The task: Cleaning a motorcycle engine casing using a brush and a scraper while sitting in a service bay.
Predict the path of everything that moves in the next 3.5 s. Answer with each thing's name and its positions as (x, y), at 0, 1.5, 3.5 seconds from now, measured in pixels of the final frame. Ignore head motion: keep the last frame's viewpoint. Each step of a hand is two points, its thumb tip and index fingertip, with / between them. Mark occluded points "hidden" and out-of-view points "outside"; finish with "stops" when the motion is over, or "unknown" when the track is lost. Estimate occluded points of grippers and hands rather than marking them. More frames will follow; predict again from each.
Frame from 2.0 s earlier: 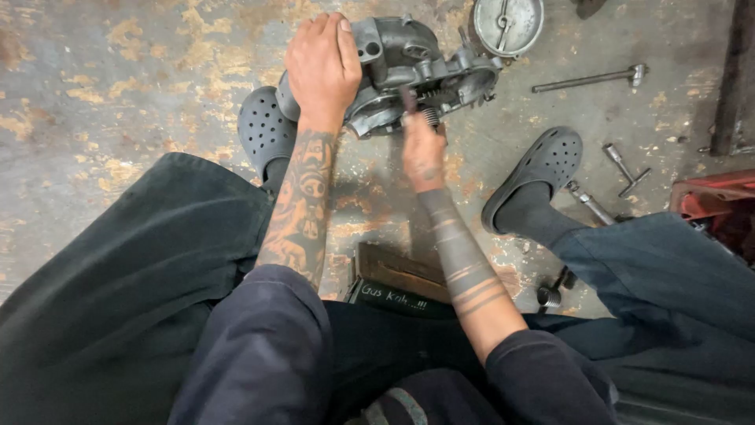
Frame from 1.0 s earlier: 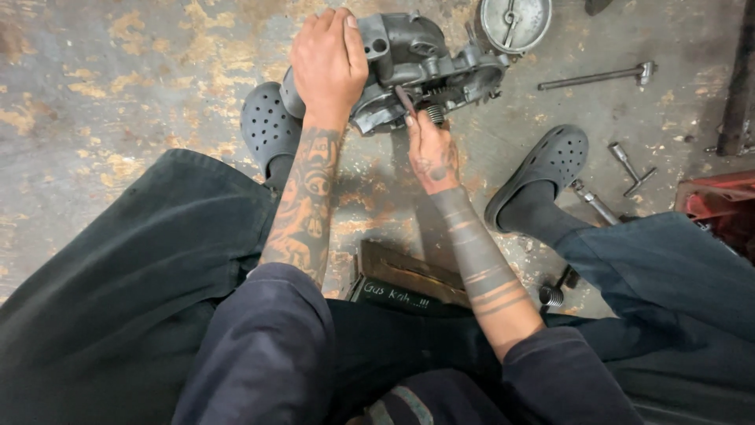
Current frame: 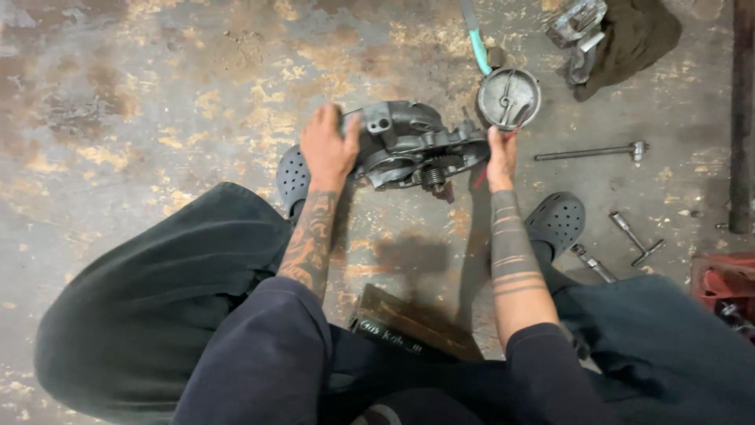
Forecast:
grey metal engine casing half: (395, 144) (515, 167) (428, 187)
red-handled small brush: (487, 169) hidden (535, 304)
left hand: (360, 119)/(340, 118) (346, 135)/(358, 130) (460, 77)/(424, 48)
right hand: (487, 117)/(503, 116) outside (519, 272)/(519, 278)

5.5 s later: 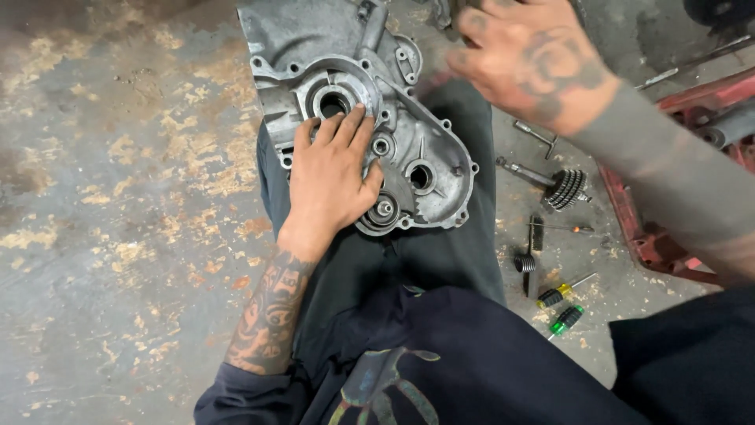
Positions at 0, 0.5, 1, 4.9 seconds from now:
red-handled small brush: (466, 65) (444, 30) (434, 41) (491, 110)
right hand: (459, 71)/(447, 75) (416, 82)/(423, 81) (434, 63)/(430, 58) (499, 91)/(476, 108)

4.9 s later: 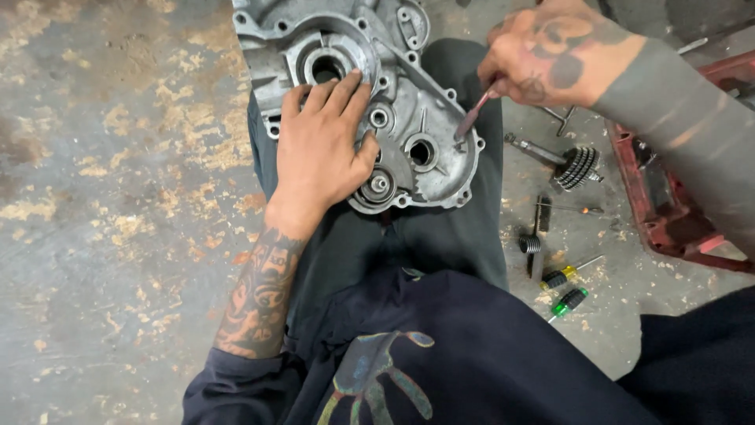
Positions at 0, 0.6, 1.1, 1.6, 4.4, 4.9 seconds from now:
red-handled small brush: (501, 83) (493, 76) (538, 127) (539, 144) (473, 42) (481, 62)
right hand: (511, 61)/(485, 80) (495, 89)/(486, 77) (545, 109)/(538, 105) (534, 121)/(527, 123) (468, 53)/(458, 52) (485, 63)/(460, 71)

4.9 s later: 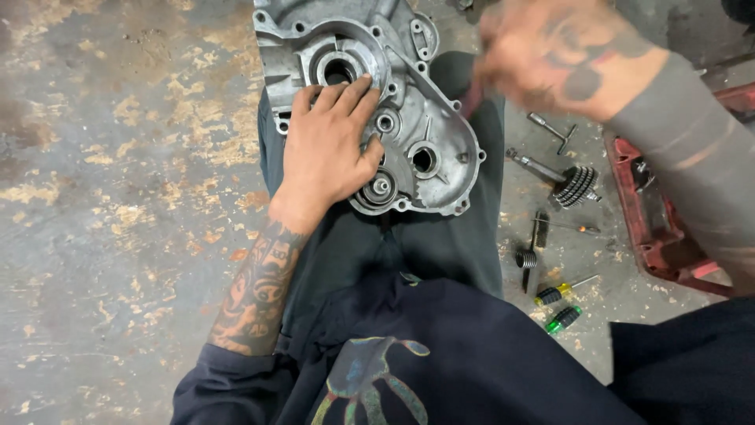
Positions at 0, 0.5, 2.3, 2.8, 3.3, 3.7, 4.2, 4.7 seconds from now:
red-handled small brush: (486, 77) (487, 80) (509, 150) (509, 145) (538, 100) (505, 166) (536, 154) (519, 157)
right hand: (489, 78)/(465, 85) (477, 106)/(473, 107) (509, 147)/(504, 147) (493, 163)/(480, 153) (499, 130)/(490, 114) (482, 176)/(474, 163) (516, 170)/(494, 152) (502, 174)/(482, 158)

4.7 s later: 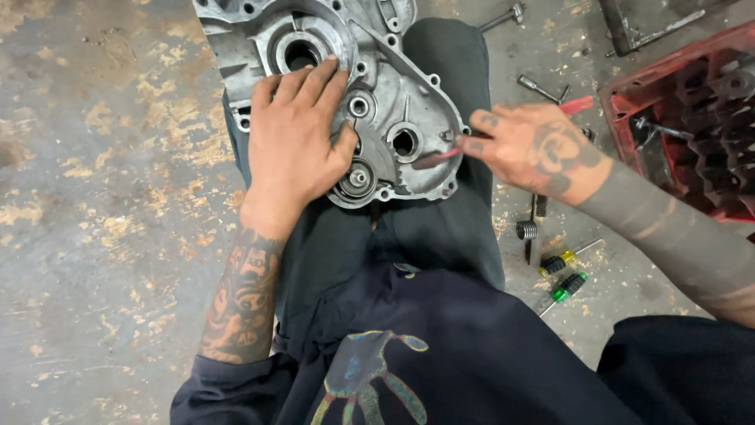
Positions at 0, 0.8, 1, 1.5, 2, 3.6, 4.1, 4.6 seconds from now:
red-handled small brush: (503, 133) (501, 118) (489, 109) (505, 124) (487, 144) (498, 103) (441, 37) (406, 21)
right hand: (487, 153)/(464, 138) (483, 139)/(461, 128) (465, 134)/(450, 124) (489, 149)/(472, 135) (466, 157)/(448, 148) (509, 72)/(498, 77) (450, 55)/(445, 55) (415, 54)/(404, 58)

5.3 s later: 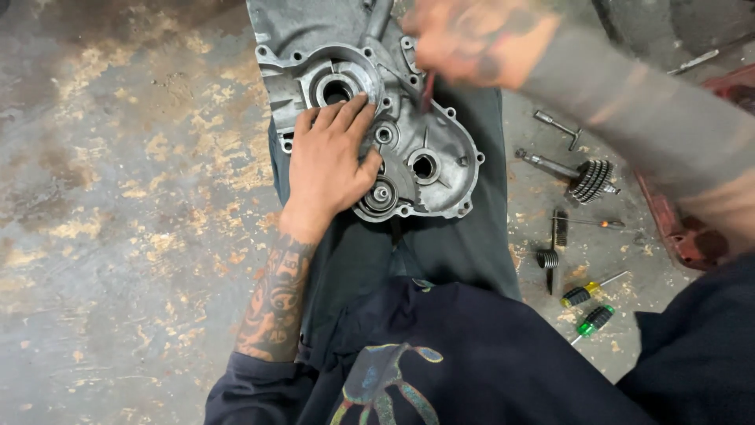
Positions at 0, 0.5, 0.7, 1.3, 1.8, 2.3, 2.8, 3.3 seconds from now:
red-handled small brush: (434, 59) (407, 56) (418, 47) outside (439, 43) (445, 102) (409, 83) (412, 94)
right hand: (451, 50)/(447, 59) (406, 64)/(412, 57) (421, 43)/(408, 36) (433, 5)/(432, 8) (421, 56)/(420, 45) (458, 120)/(441, 82) (423, 106)/(399, 69) (423, 117)/(402, 84)

